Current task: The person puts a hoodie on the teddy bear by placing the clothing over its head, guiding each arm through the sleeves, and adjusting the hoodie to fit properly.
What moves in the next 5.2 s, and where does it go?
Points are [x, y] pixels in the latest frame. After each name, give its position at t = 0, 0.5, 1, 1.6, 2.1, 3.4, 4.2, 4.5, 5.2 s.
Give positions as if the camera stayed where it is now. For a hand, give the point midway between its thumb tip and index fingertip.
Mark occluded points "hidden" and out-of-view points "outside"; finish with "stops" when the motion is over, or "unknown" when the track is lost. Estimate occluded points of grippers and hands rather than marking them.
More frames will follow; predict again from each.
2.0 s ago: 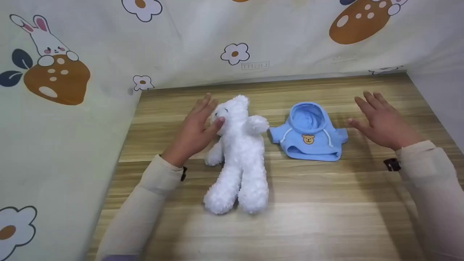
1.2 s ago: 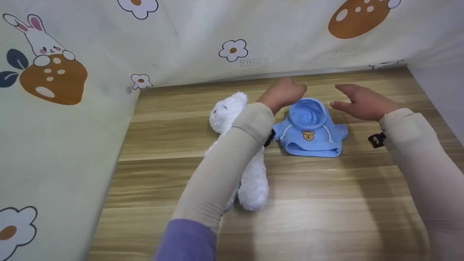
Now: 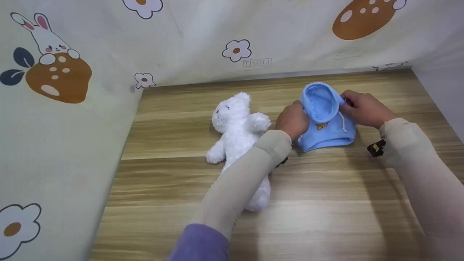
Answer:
white teddy bear: [238, 146] [238, 146] [238, 146] [238, 146] [238, 146] [252, 156] [290, 158] [289, 159] [283, 152]
small blue hoodie: [323, 121] [327, 110] [331, 104] [303, 113] [250, 124] [246, 125] [286, 127] [286, 127] [279, 84]
left hand: [300, 116] [301, 109] [302, 100] [270, 108] [221, 123] [224, 131] [256, 134] [256, 133] [245, 87]
right hand: [336, 108] [345, 103] [351, 92] [327, 99] [275, 113] [266, 117] [305, 122] [306, 121] [303, 75]

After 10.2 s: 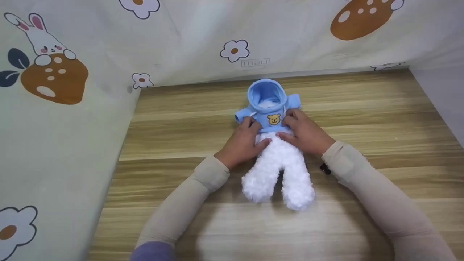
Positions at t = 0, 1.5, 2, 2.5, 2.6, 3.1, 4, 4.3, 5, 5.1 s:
white teddy bear: [278, 145] [279, 142] [280, 144] [279, 144] [280, 141] [290, 141] [273, 148] stops
small blue hoodie: [270, 111] [268, 116] [269, 118] [266, 113] [268, 109] [267, 99] [260, 107] stops
left hand: [263, 136] [267, 138] [268, 144] [266, 141] [265, 137] [271, 139] [262, 137] [261, 128] stops
right hand: [278, 133] [280, 134] [287, 129] [285, 132] [289, 128] [287, 131] [275, 131] [273, 124] stops

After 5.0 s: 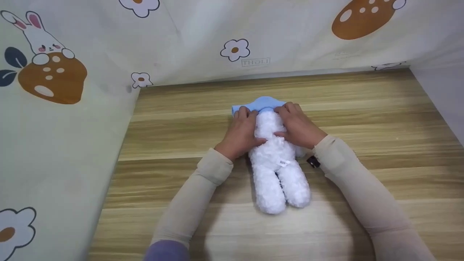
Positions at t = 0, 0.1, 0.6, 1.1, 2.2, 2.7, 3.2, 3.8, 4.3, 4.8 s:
small blue hoodie: [262, 105] [263, 105] [265, 112] [266, 115] [268, 122] [269, 126] stops
left hand: [259, 128] [259, 129] [260, 136] [260, 138] [255, 146] [257, 154] [262, 136] [259, 143] [258, 144] [253, 145]
right hand: [272, 123] [272, 122] [273, 131] [278, 139] [282, 145] [283, 149] [276, 135] [277, 143] [274, 140] [281, 144]

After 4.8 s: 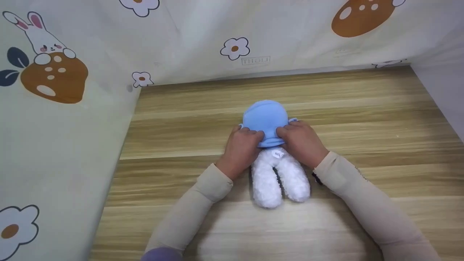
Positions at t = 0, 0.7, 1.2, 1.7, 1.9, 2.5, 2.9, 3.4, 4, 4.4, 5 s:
left hand: [254, 144] [260, 137] [260, 134] [259, 136] [259, 136] [260, 131] [258, 137] [256, 136] [259, 134] [258, 145] [258, 145]
right hand: [281, 142] [275, 130] [274, 132] [276, 132] [276, 131] [271, 127] [274, 130] [277, 130] [274, 128] [275, 141] [279, 145]

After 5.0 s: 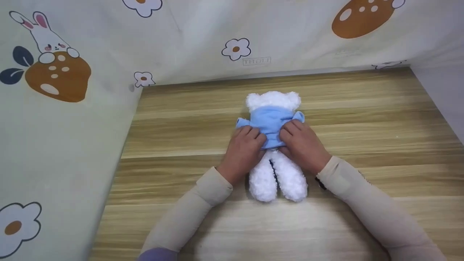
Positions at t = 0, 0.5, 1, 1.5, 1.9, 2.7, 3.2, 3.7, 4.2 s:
white teddy bear: [273, 146] [272, 140] [272, 140] [273, 141] [272, 141] [275, 134] [280, 141] [281, 137] [275, 139]
small blue hoodie: [270, 127] [268, 117] [268, 120] [269, 123] [269, 125] [264, 110] [271, 114] [272, 113] [269, 117]
left hand: [259, 145] [255, 138] [256, 143] [257, 145] [258, 152] [258, 131] [253, 145] [258, 139] [257, 139]
right hand: [279, 144] [278, 137] [277, 140] [281, 144] [284, 143] [284, 132] [272, 146] [302, 127] [290, 135]

